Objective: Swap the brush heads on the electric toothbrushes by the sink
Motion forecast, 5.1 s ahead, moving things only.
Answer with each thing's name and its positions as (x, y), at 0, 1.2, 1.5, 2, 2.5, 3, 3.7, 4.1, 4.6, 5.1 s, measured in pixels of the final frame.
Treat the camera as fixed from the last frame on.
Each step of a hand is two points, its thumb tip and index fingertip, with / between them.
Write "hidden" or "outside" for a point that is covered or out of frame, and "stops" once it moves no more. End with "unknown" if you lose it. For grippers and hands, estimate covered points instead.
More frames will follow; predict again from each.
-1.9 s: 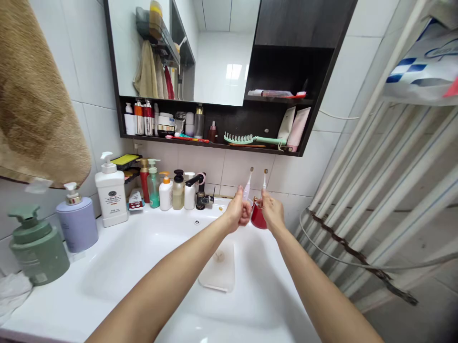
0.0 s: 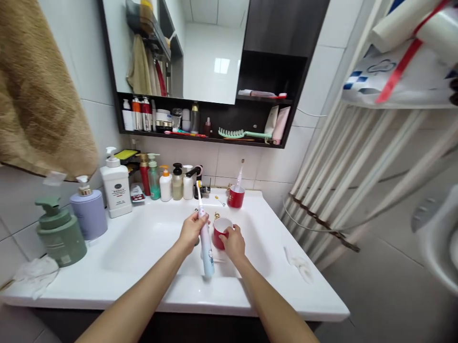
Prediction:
Hello Kitty electric toothbrush: (205, 246) (215, 272) (217, 277) (208, 269) (210, 250) (208, 256) (212, 278) (209, 278) stops
white brush head with yellow bristles: (199, 192) (228, 210) (229, 213) (226, 203) (212, 200) stops
white brush head with yellow bristles: (220, 200) (220, 200) (220, 200) (220, 200) (220, 200) (217, 196) (231, 211) (225, 211) (223, 213) (220, 215)
left hand: (210, 215)/(208, 218) (214, 241)/(226, 258) (214, 244)/(227, 262) (204, 241)/(217, 255) (202, 235)/(217, 248) (202, 235)/(216, 250) (215, 248)/(226, 264) (212, 247)/(224, 264) stops
right hand: (223, 237)/(223, 235) (224, 218)/(223, 223) (224, 221)/(225, 227) (224, 210)/(225, 212) (212, 200)/(212, 201) (222, 205)/(219, 205) (227, 219)/(229, 223) (222, 222)/(224, 226) (220, 224)/(220, 230) (218, 224)/(217, 235)

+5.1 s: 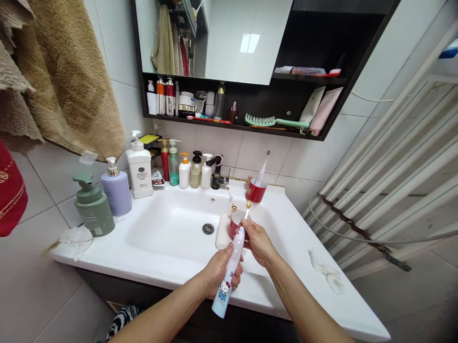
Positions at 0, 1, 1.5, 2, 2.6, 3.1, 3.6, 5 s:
Hello Kitty electric toothbrush: (229, 272) (228, 272) (229, 267) (229, 268) (228, 263) (250, 199) (264, 209) (281, 185)
red cup with gold ornament: (236, 226) (236, 226) (236, 226) (236, 226) (236, 226) (244, 229) (262, 227) (274, 198)
white brush head with yellow bristles: (248, 210) (245, 207) (245, 204) (245, 205) (241, 204) (266, 171) (273, 177) (285, 161)
left hand: (230, 239)/(242, 260) (228, 238)/(241, 257) (228, 238)/(240, 255) (229, 237)/(241, 255) (230, 231)/(241, 250) (241, 229)/(241, 221) (263, 225)/(262, 223) (260, 200)/(260, 196)
right hand: (242, 219)/(240, 229) (240, 216)/(237, 227) (242, 216)/(235, 226) (240, 215)/(237, 225) (233, 232)/(231, 238) (252, 196)/(251, 192) (267, 199)/(264, 196) (277, 178)/(278, 175)

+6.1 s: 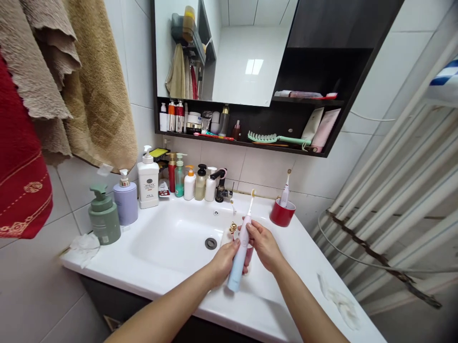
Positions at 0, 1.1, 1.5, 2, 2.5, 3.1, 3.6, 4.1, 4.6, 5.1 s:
pink and blue electric toothbrush: (239, 254) (237, 277) (236, 258) (229, 237) (228, 235) (231, 270) (237, 291) (237, 296) (237, 297) (238, 290)
white brush head with yellow bristles: (233, 207) (233, 207) (233, 207) (233, 207) (233, 207) (258, 218) (265, 221) (263, 222) (255, 224) (255, 220)
white brush head with brownish bristles: (251, 199) (252, 218) (252, 211) (247, 200) (230, 202) (240, 205) stops
left hand: (238, 237)/(249, 252) (234, 251)/(246, 276) (236, 241)/(245, 261) (229, 229)/(237, 247) (226, 227)/(237, 243) (229, 247)/(241, 270) (234, 261)/(246, 288) (234, 264)/(246, 292) (232, 265)/(247, 294) (235, 261)/(245, 285)
right hand: (250, 222)/(244, 220) (247, 225)/(246, 229) (247, 217)/(246, 220) (245, 203)/(246, 205) (235, 205)/(235, 205) (251, 217)/(252, 222) (258, 227)/(258, 232) (257, 228)/(260, 237) (250, 233)/(253, 243) (248, 229)/(252, 242)

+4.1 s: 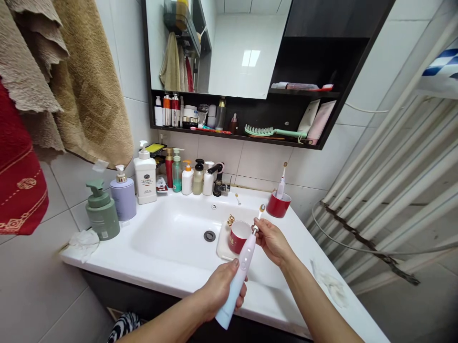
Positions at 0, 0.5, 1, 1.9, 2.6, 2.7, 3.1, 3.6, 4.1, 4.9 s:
pink and blue electric toothbrush: (236, 281) (236, 282) (236, 275) (247, 218) (264, 181) stops
red cup with gold ornament: (238, 236) (238, 236) (238, 236) (244, 239) (260, 200) (261, 199) stops
white brush head with yellow bristles: (260, 212) (253, 215) (253, 211) (254, 188) (269, 164) stops
left hand: (233, 253)/(245, 278) (231, 254)/(245, 279) (234, 249)/(244, 271) (241, 244)/(243, 237) (260, 200)/(260, 198) (260, 199)/(259, 196) (259, 198)/(260, 188) (267, 180)/(252, 157) (258, 207)/(241, 192) (231, 263)/(230, 240)
right hand: (254, 219)/(258, 227) (248, 223)/(251, 233) (246, 220)/(250, 232) (246, 210)/(245, 210) (262, 183)/(260, 185) (262, 182)/(260, 184) (264, 182)/(267, 177) (269, 183)/(284, 163) (264, 211)/(268, 196) (248, 256)/(248, 234)

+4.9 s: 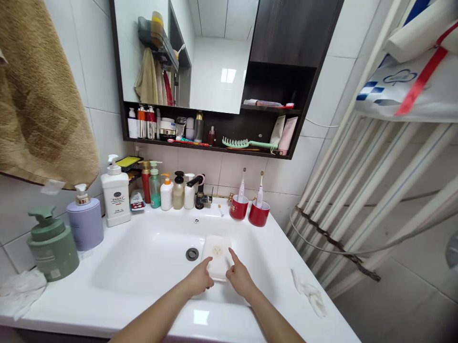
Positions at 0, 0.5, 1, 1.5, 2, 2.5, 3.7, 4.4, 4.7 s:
Hello Kitty electric toothbrush: (260, 197) (260, 197) (260, 197) (260, 197) (260, 197) (260, 197) (220, 228) (210, 247) (215, 280)
red cup with gold ornament: (259, 213) (259, 213) (259, 213) (259, 213) (259, 213) (255, 215) (222, 255) (219, 251) (219, 251)
white brush head with yellow bristles: (261, 177) (261, 177) (261, 177) (261, 177) (261, 177) (261, 177) (219, 204) (230, 198) (229, 215)
left hand: (212, 287)/(212, 259) (212, 287)/(210, 258) (213, 286)/(209, 256) (243, 221)/(229, 191) (218, 224)/(226, 241) (226, 207)/(233, 229) (224, 232)/(218, 222) (218, 233)/(217, 227) (211, 250)/(225, 266)
right hand: (231, 274)/(230, 249) (231, 276)/(231, 250) (231, 276)/(231, 250) (242, 214)/(255, 190) (248, 227)/(242, 240) (255, 200)/(257, 204) (223, 253)/(225, 257) (229, 226)/(225, 221) (223, 229)/(221, 230)

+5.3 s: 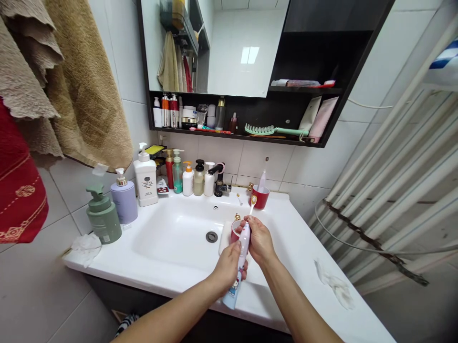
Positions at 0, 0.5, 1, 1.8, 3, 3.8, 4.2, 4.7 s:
Hello Kitty electric toothbrush: (238, 265) (223, 251) (228, 244) (235, 276) (233, 286) (236, 258) (253, 205) (261, 213)
red cup with gold ornament: (237, 234) (237, 234) (237, 234) (237, 234) (237, 234) (237, 234) (243, 238) (259, 232)
white brush head with yellow bristles: (253, 205) (250, 202) (236, 196) stops
white brush head with brownish bristles: (239, 198) (239, 198) (239, 198) (257, 209) (253, 214) (254, 199) (275, 174) (269, 186)
left hand: (241, 237)/(247, 251) (221, 226)/(230, 240) (224, 222)/(233, 235) (238, 247)/(244, 262) (237, 253)/(243, 268) (240, 233)/(245, 246) (243, 230)/(242, 223) (257, 230)/(260, 230)
right hand: (247, 216)/(246, 219) (250, 209)/(251, 210) (237, 197)/(236, 198) (252, 211)/(253, 221) (246, 223)/(246, 234) (249, 212)/(242, 219) (258, 194)/(256, 191) (263, 202)/(259, 201)

